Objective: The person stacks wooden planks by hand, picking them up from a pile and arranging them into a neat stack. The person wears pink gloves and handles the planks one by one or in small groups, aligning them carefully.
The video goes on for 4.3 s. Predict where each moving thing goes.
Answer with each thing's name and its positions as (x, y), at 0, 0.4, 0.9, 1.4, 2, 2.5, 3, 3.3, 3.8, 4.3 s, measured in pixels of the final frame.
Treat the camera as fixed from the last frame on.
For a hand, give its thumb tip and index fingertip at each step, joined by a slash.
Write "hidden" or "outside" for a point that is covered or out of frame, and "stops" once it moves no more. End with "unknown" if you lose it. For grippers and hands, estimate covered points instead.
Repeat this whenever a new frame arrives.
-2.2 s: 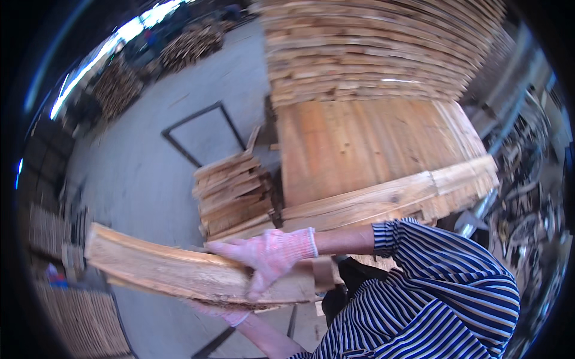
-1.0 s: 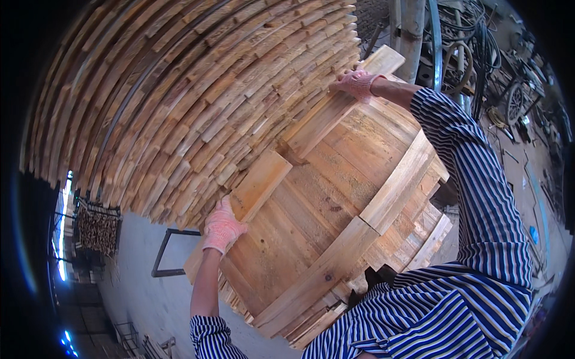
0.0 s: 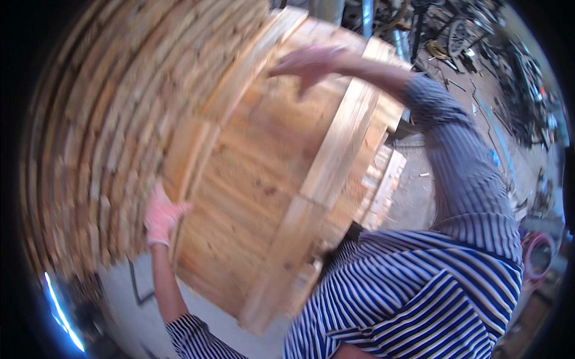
orange-brown wooden plank: (180, 187) (229, 214) (274, 134) (341, 70) (334, 100) stops
black metal-framed cart loaded with planks: (225, 301) (225, 301) (225, 301) (225, 301) (225, 301) (225, 301) (275, 301) (279, 302) (264, 292) (251, 288)
left hand: (191, 207)/(160, 176) (238, 248)/(205, 205) (230, 88)/(243, 92) (308, 280)/(310, 261) (347, 355)/(349, 347) (324, 357)/(330, 356) outside outside outside/(309, 357) outside
right hand: (310, 92)/(276, 72) (379, 134)/(344, 115) (286, 147)/(275, 115) (331, 79)/(336, 51) (280, 333)/(257, 338) (309, 312)/(294, 312) (337, 297)/(327, 296) (355, 315)/(343, 314) (319, 310)/(312, 307) (328, 304)/(321, 301)

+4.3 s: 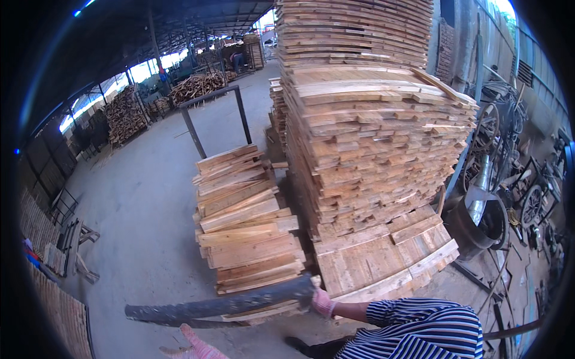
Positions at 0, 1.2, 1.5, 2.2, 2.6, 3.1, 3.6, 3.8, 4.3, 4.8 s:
black metal-framed cart loaded with planks: (244, 224) (233, 241) (221, 250) (225, 266) (228, 236) stops
bundle of narrow wooden planks: hidden (204, 296) (204, 296) (204, 296) (204, 296) (203, 308) (213, 305) (215, 312) (237, 294) (252, 286)
left hand: (181, 326)/(163, 345) (127, 305)/(119, 295) (102, 305)/(98, 300) outside outside (243, 326)/(245, 335) (231, 327)/(223, 336) (224, 341)/(222, 350) (239, 325)/(249, 325) (258, 300)/(265, 298)
right hand: (305, 298)/(302, 286) (299, 305)/(294, 310) (236, 337)/(235, 335) (289, 312)/(295, 310) (255, 327)/(249, 314) (248, 317)/(243, 311) (254, 314)/(260, 319) (251, 324)/(253, 323) (263, 326)/(260, 310) (303, 330)/(285, 305)

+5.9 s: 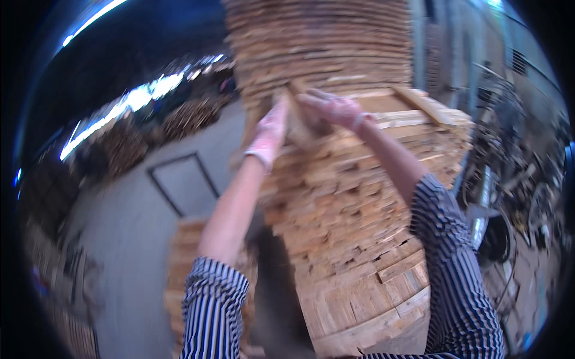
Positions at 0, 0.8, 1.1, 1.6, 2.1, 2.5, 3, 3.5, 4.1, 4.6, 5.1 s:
bundle of wide wooden planks: hidden (193, 281) (200, 282) (192, 301) (201, 315) (205, 313) (275, 204) (421, 92) hidden hidden hidden
long pale wooden plank: hidden hidden hidden hidden hidden hidden hidden hidden (206, 316) (206, 316) (214, 326)
left hand: (278, 97)/(285, 98) (231, 326)/(231, 328) (205, 284)/(211, 290) (189, 317)/(202, 311) (204, 335)/(215, 332) (198, 315)/(210, 313) (223, 229)/(246, 216) (470, 215)/(466, 190) (242, 357)/outside (216, 319)/(213, 327) (202, 326)/(210, 325)
right hand: (305, 116)/(303, 103) (247, 283)/(253, 272) (239, 270)/(246, 273) (223, 312)/(236, 301) (210, 318)/(220, 318) (215, 322)/(224, 317) (329, 211)/(293, 189) (484, 128)/(479, 125) (309, 323)/(309, 324) (250, 309)/(261, 307) (209, 333)/(219, 322)

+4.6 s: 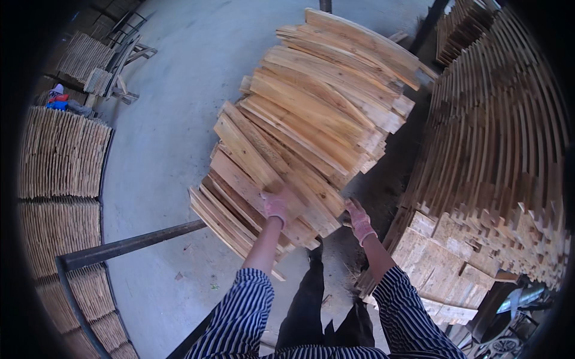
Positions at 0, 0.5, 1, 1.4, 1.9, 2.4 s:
long pale wooden plank: (274, 169) (284, 192) (305, 232) (353, 103) (334, 102) (334, 102)
tan knotted wooden plank: (262, 175) (262, 186) (286, 219) (298, 154) (266, 202) (258, 198)
left hand: (294, 190)/(280, 194) (272, 201)/(281, 198) (294, 225)/(302, 221) (315, 165)/(320, 163) (271, 209)/(276, 211) (273, 216)/(278, 213)
right hand: (352, 205)/(360, 204) (280, 226)/(300, 204) (316, 270)/(336, 238) (365, 165)/(382, 120) (300, 216)/(317, 188) (299, 226)/(321, 204)

